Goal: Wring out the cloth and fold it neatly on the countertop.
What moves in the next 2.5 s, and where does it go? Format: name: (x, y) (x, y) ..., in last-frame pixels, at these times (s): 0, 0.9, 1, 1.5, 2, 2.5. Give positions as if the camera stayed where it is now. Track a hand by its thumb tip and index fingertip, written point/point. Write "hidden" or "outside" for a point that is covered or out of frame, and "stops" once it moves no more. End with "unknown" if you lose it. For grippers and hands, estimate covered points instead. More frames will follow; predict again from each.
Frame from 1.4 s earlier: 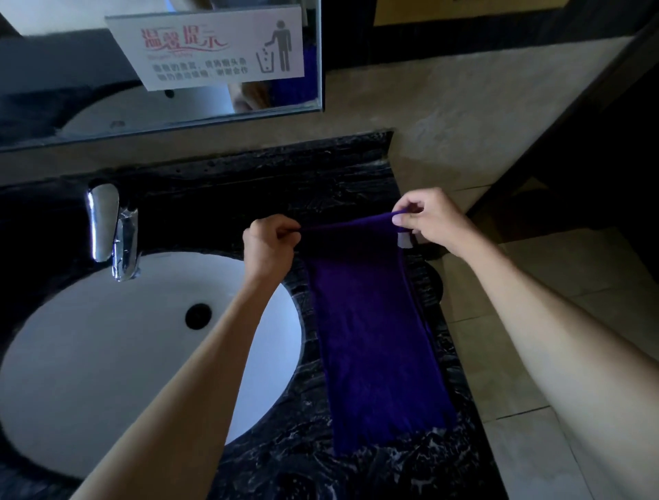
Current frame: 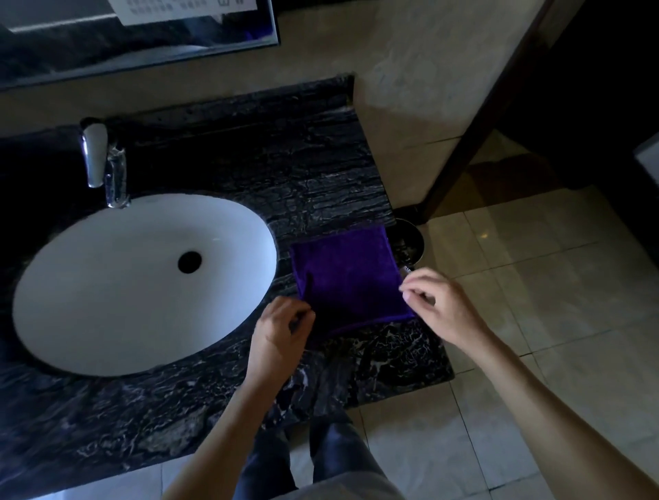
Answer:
purple cloth: (350, 280) (352, 281) (352, 281) (342, 261) (321, 197) (315, 174)
left hand: (311, 315)/(311, 311) (283, 250)/(290, 242) (286, 247)/(288, 239) (286, 228)/(283, 220) (273, 169)/(272, 166) (264, 141)/(264, 138)
right hand: (407, 293)/(401, 294) (379, 230)/(372, 223) (375, 230)/(372, 222) (365, 212)/(365, 206) (346, 154)/(344, 151) (337, 133)/(337, 128)

